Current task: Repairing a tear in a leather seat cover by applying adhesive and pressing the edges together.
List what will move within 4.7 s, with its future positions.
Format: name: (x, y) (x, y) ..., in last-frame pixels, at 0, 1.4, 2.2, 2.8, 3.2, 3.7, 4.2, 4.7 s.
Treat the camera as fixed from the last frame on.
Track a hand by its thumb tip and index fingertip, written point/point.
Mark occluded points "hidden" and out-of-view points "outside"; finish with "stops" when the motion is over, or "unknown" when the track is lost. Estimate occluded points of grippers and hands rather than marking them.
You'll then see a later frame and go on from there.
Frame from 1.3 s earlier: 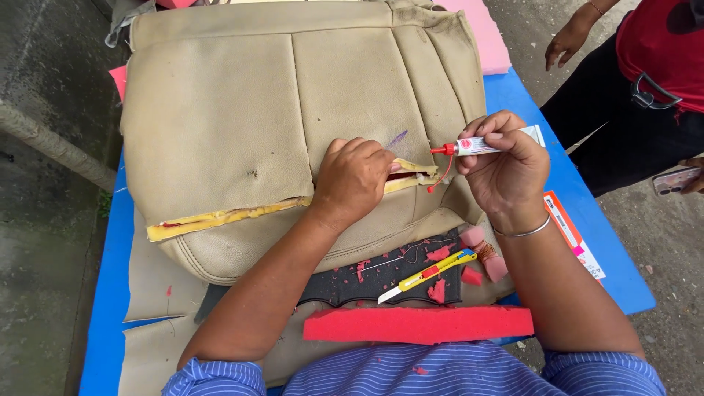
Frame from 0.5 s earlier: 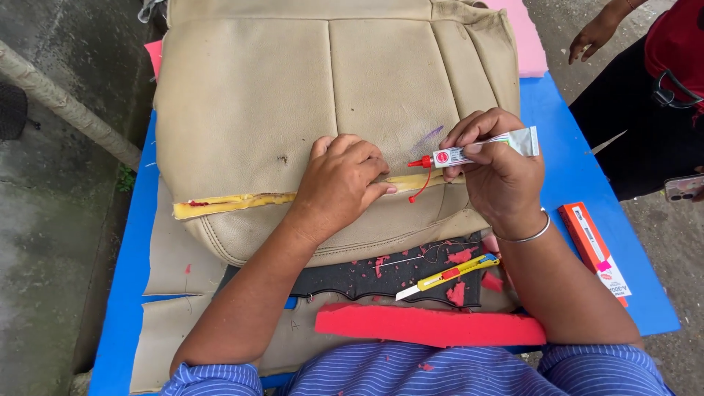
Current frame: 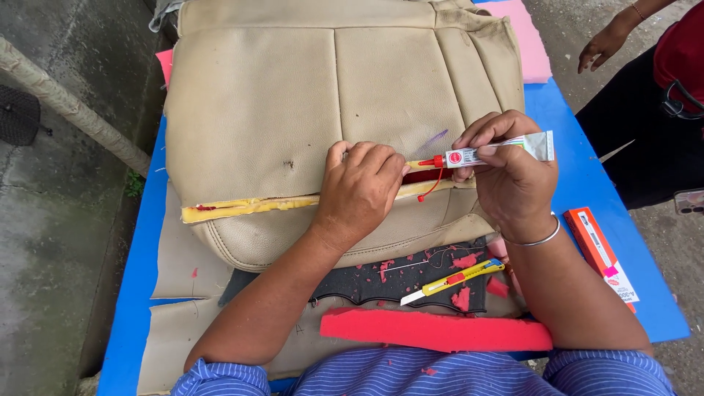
silver adhesive tube with red nozzle: (489, 153) (457, 155) (369, 179) (362, 194) (360, 198) (350, 208) (352, 205) (354, 201)
left hand: (403, 169)/(399, 166) (333, 203)/(338, 145) (320, 174)/(327, 166) (319, 169)/(327, 168) (319, 165)/(326, 165) (322, 167)/(326, 164) (315, 166)/(315, 167) (317, 174)/(317, 175)
right hand: (481, 154)/(479, 147) (439, 158)/(443, 148) (353, 176)/(353, 174) (346, 190)/(345, 189) (347, 192)/(345, 193) (337, 203)/(334, 205) (339, 206)/(337, 204) (345, 196)/(336, 197)

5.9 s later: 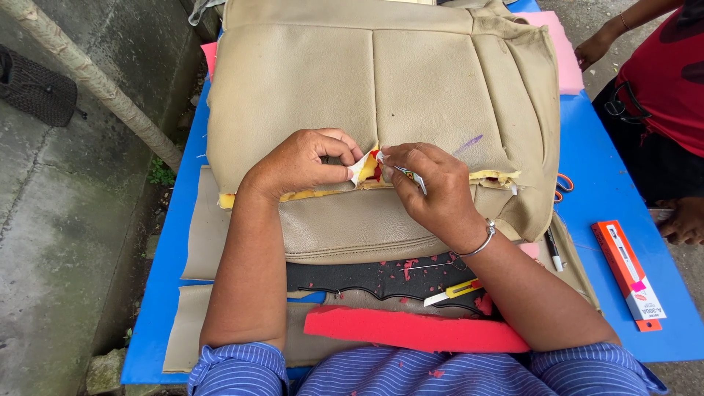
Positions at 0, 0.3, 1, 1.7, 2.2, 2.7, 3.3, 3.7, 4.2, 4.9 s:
right hand: (388, 165)/(386, 166) (387, 167)/(386, 168) (378, 177)/(378, 180) (387, 168)/(384, 171) (380, 174)/(379, 177) (384, 171)/(382, 173) (391, 163)/(388, 165) (390, 171)/(388, 173) (381, 174)/(379, 176) (386, 167)/(383, 169)

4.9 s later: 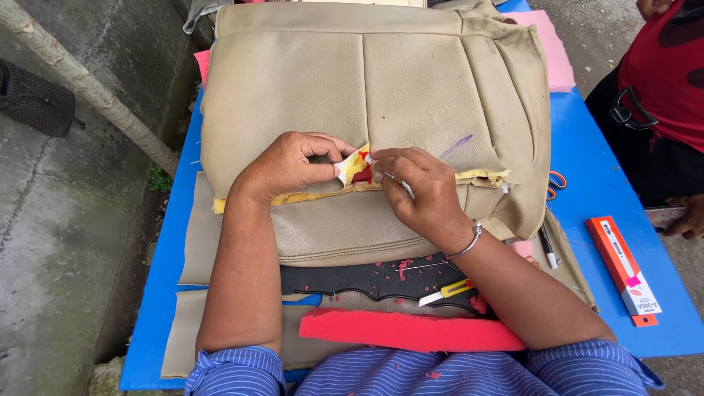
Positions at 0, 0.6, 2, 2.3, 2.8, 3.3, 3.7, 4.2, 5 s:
silver adhesive tube with red nozzle: (392, 177) (387, 181) (483, 125) (508, 115) (521, 111) (507, 117) (499, 118) (498, 118) (492, 120)
left hand: (342, 175)/(345, 172) (340, 176)/(345, 173) (360, 216)/(357, 160) (355, 171)/(352, 162) (354, 162)/(353, 149) (348, 159)/(353, 160) (362, 150)/(347, 159) (365, 186)/(360, 150) (362, 159)/(352, 152)
right hand: (376, 168)/(372, 170) (375, 173)/(370, 175) (477, 124)/(475, 115) (505, 118)/(505, 104) (517, 115)/(515, 98) (503, 117)/(501, 105) (494, 119)/(493, 108) (492, 121)/(493, 110) (487, 121)/(485, 113)

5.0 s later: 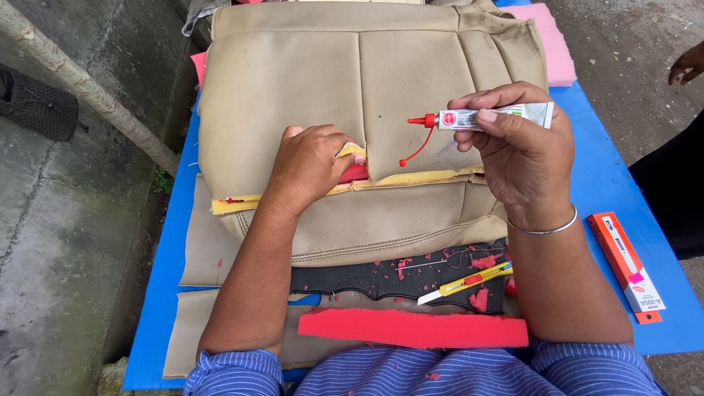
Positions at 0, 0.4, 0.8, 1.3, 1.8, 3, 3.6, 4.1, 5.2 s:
silver adhesive tube with red nozzle: (486, 118) (475, 123) (467, 126) (453, 131) (414, 158) (365, 168) (343, 189) (337, 204) (337, 211)
left hand: (359, 158)/(349, 152) (352, 169)/(343, 157) (337, 154)/(336, 145) (320, 185)/(327, 171) (316, 174)/(324, 164) (301, 163)/(318, 159) (297, 184)/(321, 167) stops
right hand: (481, 119)/(479, 110) (468, 123)/(467, 113) (462, 126)/(459, 117) (447, 130)/(445, 120) (401, 159)/(402, 150) (349, 172)/(349, 163) (327, 188)/(323, 183) (324, 198)/(316, 197) (325, 205)/(319, 206)

